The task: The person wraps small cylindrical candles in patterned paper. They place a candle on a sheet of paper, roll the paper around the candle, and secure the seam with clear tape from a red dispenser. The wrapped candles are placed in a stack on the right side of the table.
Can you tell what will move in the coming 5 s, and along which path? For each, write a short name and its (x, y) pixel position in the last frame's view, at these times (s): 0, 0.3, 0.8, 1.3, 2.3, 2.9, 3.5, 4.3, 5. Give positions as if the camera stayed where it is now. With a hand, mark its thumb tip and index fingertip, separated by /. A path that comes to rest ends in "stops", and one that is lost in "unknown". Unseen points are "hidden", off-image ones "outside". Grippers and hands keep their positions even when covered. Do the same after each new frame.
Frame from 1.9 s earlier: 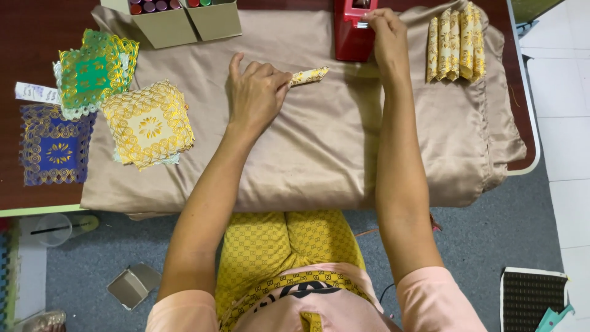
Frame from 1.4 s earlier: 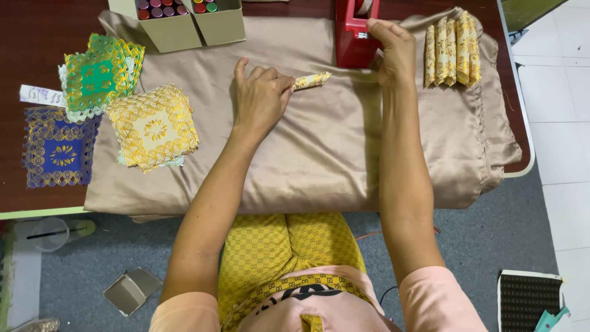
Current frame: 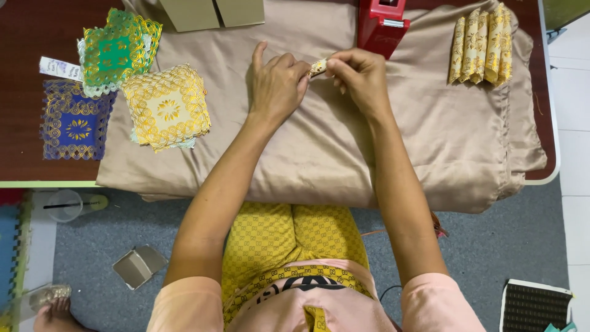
candle rolled in cream and gold paper: (319, 67) (320, 66) (317, 67) (317, 68) (319, 67) (322, 65) (316, 66) (317, 79) (317, 78)
right hand: (330, 60)/(328, 64) (316, 74)/(323, 48) (316, 70)/(326, 69) (318, 70)/(320, 69) (314, 76)/(309, 63) (318, 71)/(327, 49) (328, 60)/(329, 47) (326, 81)/(320, 74) (321, 60)/(318, 63)

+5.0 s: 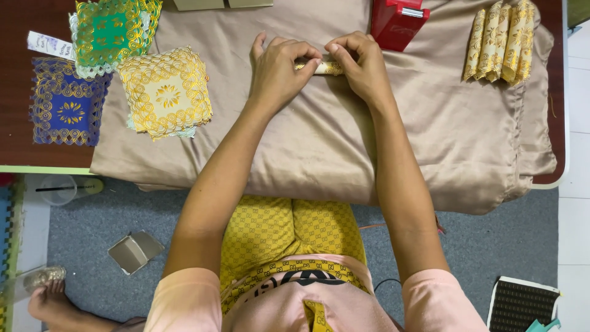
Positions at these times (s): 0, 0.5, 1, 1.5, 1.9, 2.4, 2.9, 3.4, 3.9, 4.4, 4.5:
left hand: (318, 61)/(320, 62) (318, 61)/(319, 60) (317, 62)/(319, 61) (317, 60)/(319, 61) (318, 73)/(315, 57) (316, 76)/(313, 60) (320, 68)/(314, 62) (310, 75)/(314, 60) (310, 70)/(315, 59) (308, 68)/(315, 53) (309, 65)/(318, 49)
right hand: (331, 47)/(327, 51) (323, 55)/(325, 57) (322, 55)/(326, 60) (326, 54)/(328, 58) (326, 56)/(327, 61) (326, 56)/(327, 61) (324, 65)/(322, 68) (322, 69)/(321, 68) (325, 67)/(324, 51) (324, 67)/(326, 47) (331, 59)/(328, 48)

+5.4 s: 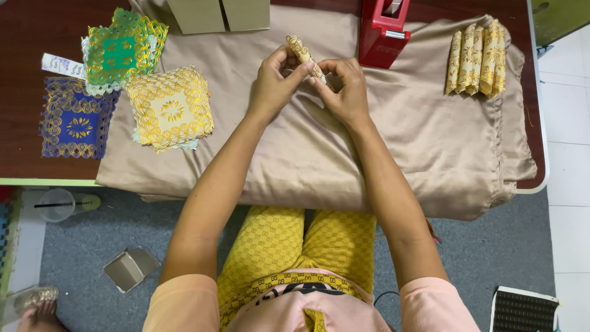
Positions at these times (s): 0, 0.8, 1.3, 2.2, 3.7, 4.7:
candle rolled in cream and gold paper: (307, 62) (311, 70) (308, 65) (311, 68) (324, 61) (485, 42)
left hand: (311, 63)/(308, 59) (315, 66)/(311, 66) (313, 61)/(308, 61) (317, 71)/(310, 61) (315, 73)/(311, 51) (315, 77)/(320, 68)
right hand: (310, 80)/(319, 69) (321, 71)/(314, 77) (309, 88)/(305, 68) (313, 82)/(310, 72) (320, 80)/(324, 70) (477, 59)/(479, 64)

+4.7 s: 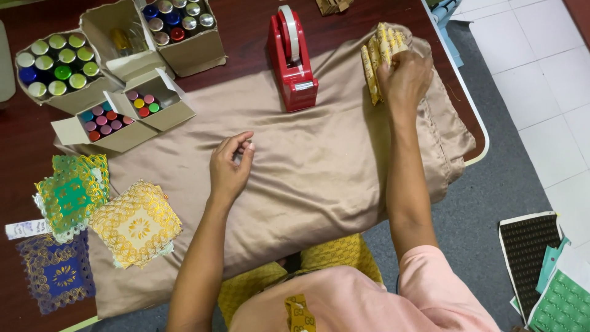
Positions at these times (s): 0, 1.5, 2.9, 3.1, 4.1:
cream and gold patterned paper sheet: (138, 226) (141, 224) (247, 141) (247, 142) (249, 138)
left hand: (250, 146)/(252, 134) (253, 150)/(254, 139) (215, 130)/(231, 119) (231, 140)/(222, 122) (237, 144)/(235, 124)
right hand: (388, 65)/(391, 69) (166, 242)/(153, 235) (250, 120)/(248, 115) (253, 122)/(248, 107) (255, 122)/(246, 109)

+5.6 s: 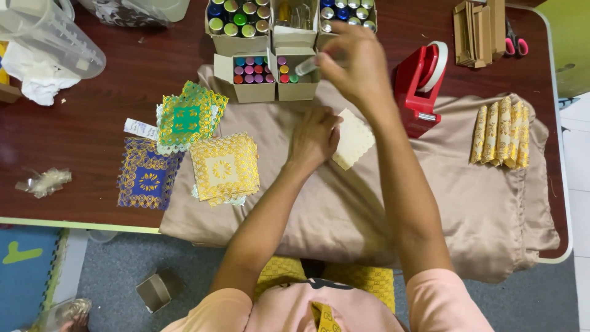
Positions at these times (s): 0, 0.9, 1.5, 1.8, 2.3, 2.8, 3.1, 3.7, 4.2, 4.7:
clear cylindrical candle with magenta cap: (312, 64) (357, 121) (359, 121) (376, 116) (342, 140) stops
left hand: (333, 127)/(338, 120) (347, 127)/(351, 116) (348, 135)/(351, 119) (334, 135)/(334, 124) (326, 117)/(330, 113) (326, 121)/(331, 119) (327, 128)/(331, 123) (332, 138)/(330, 136) stops
right hand: (321, 58)/(320, 63) (373, 118)/(364, 112) (357, 121)/(361, 109) (373, 116)/(374, 103) (337, 145)/(343, 135) (344, 148)/(344, 136) (345, 151)/(345, 139) (345, 149)/(345, 138) stops

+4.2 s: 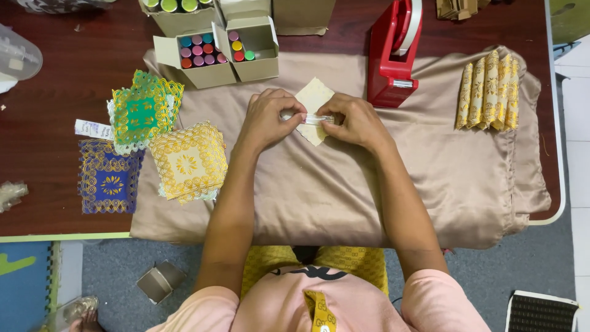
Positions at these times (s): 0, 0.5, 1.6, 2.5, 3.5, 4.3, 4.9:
right hand: (322, 127)/(319, 113) (322, 126)/(320, 115) (314, 149)/(320, 142) (332, 114)/(331, 105) (317, 114)/(317, 111) (320, 109)/(319, 105) (320, 110)/(321, 106)

